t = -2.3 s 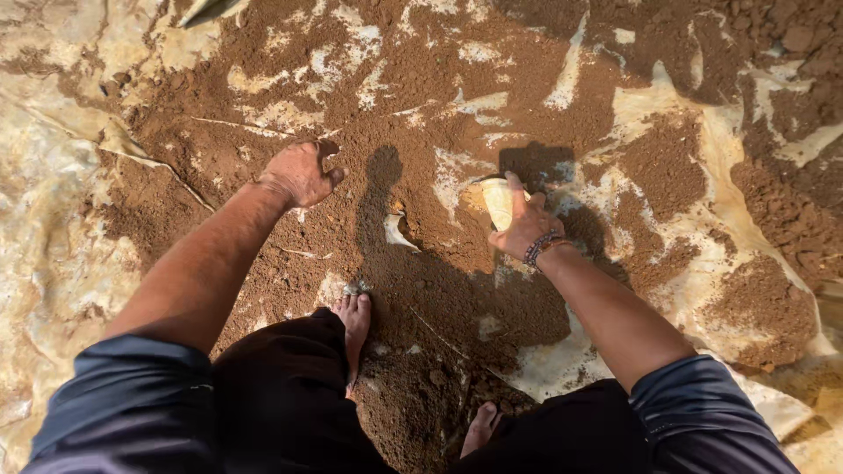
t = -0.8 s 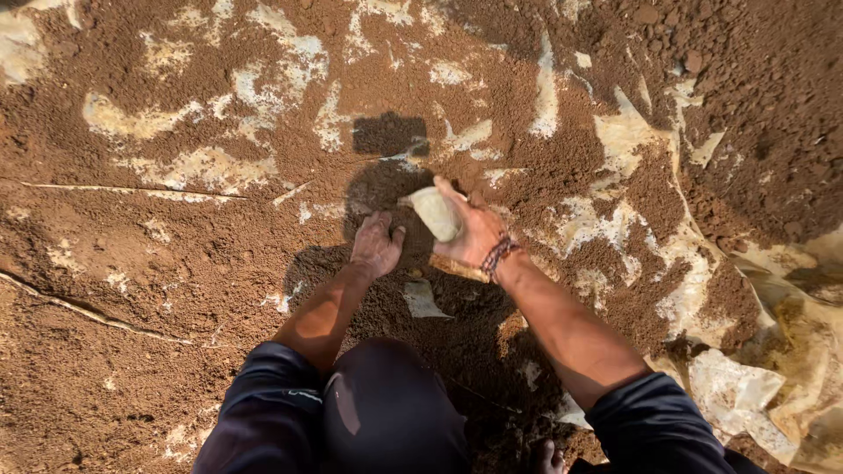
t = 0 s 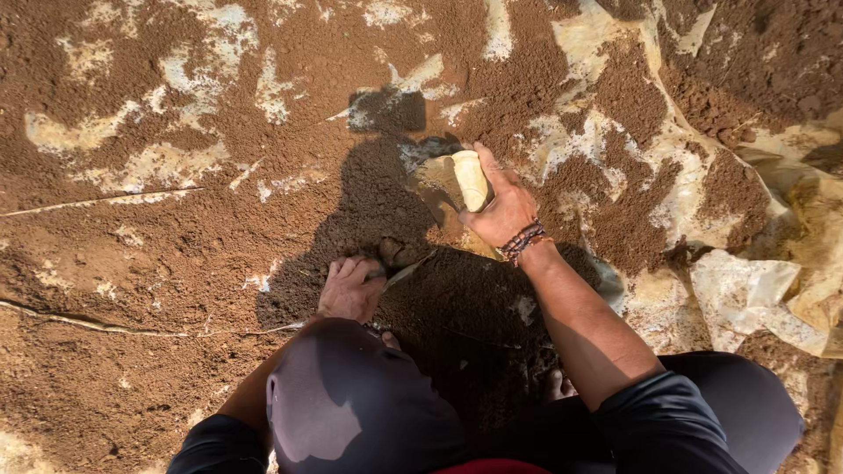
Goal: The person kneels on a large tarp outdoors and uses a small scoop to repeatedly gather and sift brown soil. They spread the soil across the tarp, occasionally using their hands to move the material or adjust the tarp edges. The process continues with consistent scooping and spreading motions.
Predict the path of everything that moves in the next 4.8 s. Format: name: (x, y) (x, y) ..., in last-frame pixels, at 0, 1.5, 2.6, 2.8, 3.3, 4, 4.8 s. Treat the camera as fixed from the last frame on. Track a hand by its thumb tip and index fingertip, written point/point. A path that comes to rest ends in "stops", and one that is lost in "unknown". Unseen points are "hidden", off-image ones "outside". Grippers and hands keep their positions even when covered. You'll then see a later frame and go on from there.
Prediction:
yellowish plastic scoop: (454, 195) (454, 199) (457, 232) (450, 236) (456, 267) (418, 236) (439, 184)
left hand: (379, 288)/(385, 281) (409, 275)/(409, 279) (394, 276)/(369, 229) (393, 290)/(367, 231) (381, 204)/(363, 170) (367, 183)/(370, 163) (368, 292)/(318, 237)
right hand: (465, 219)/(481, 143) (459, 205)/(510, 156) (477, 241)/(494, 193) (472, 244)/(486, 192) (473, 274)/(510, 254) (437, 245)/(442, 236) (451, 179)/(475, 152)

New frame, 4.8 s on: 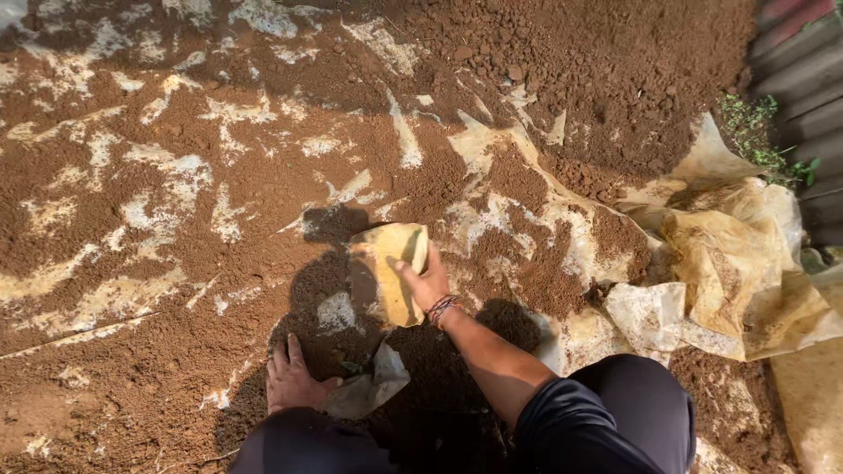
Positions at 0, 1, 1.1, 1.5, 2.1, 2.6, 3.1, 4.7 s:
yellowish plastic scoop: (393, 267) (358, 325) (365, 331) (604, 90) (510, 248) (548, 250) (657, 352) hidden
large beige plastic tarp: (303, 283) (303, 283) (303, 283) (303, 283) (303, 283) (303, 283) (303, 283) (464, 286)
left hand: (339, 380)/(288, 333) (349, 345)/(338, 307) (324, 329)/(317, 297) (337, 372)/(318, 342) (338, 362)/(336, 365) (333, 380)/(335, 360) (418, 311)/(410, 268) (445, 244)/(426, 247)
right hand: (401, 261)/(420, 236) (372, 326)/(377, 287) (389, 311)/(394, 280) (628, 93)/(627, 99) (512, 238)/(538, 196) (543, 248)/(558, 194) (670, 357)/(660, 351) (634, 289)/(625, 289)

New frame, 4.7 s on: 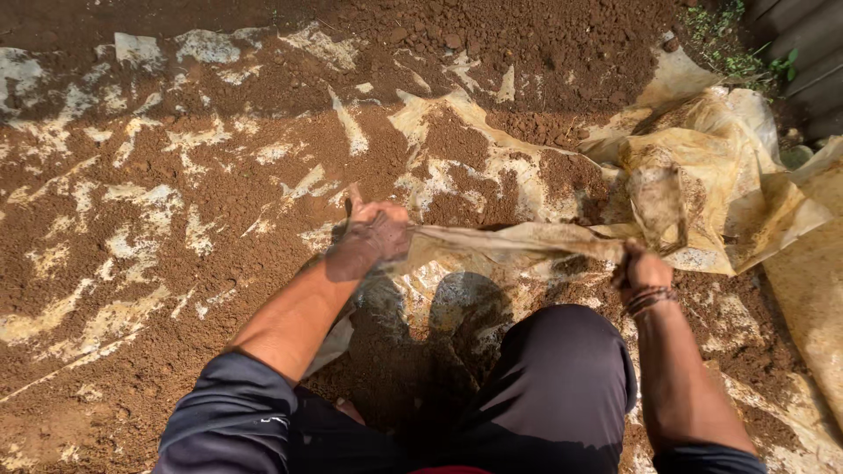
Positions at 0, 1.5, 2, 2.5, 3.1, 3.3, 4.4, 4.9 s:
large beige plastic tarp: (448, 270) (634, 176) (445, 246) (393, 273) hidden hidden hidden hidden
left hand: (410, 232)/(389, 239) (404, 221)/(395, 205) (285, 168)/(289, 176) (355, 179)/(328, 157) (242, 178)/(132, 114) (67, 242)/outside unknown
right hand: (627, 245)/(619, 247) (736, 186)/(725, 198) unknown

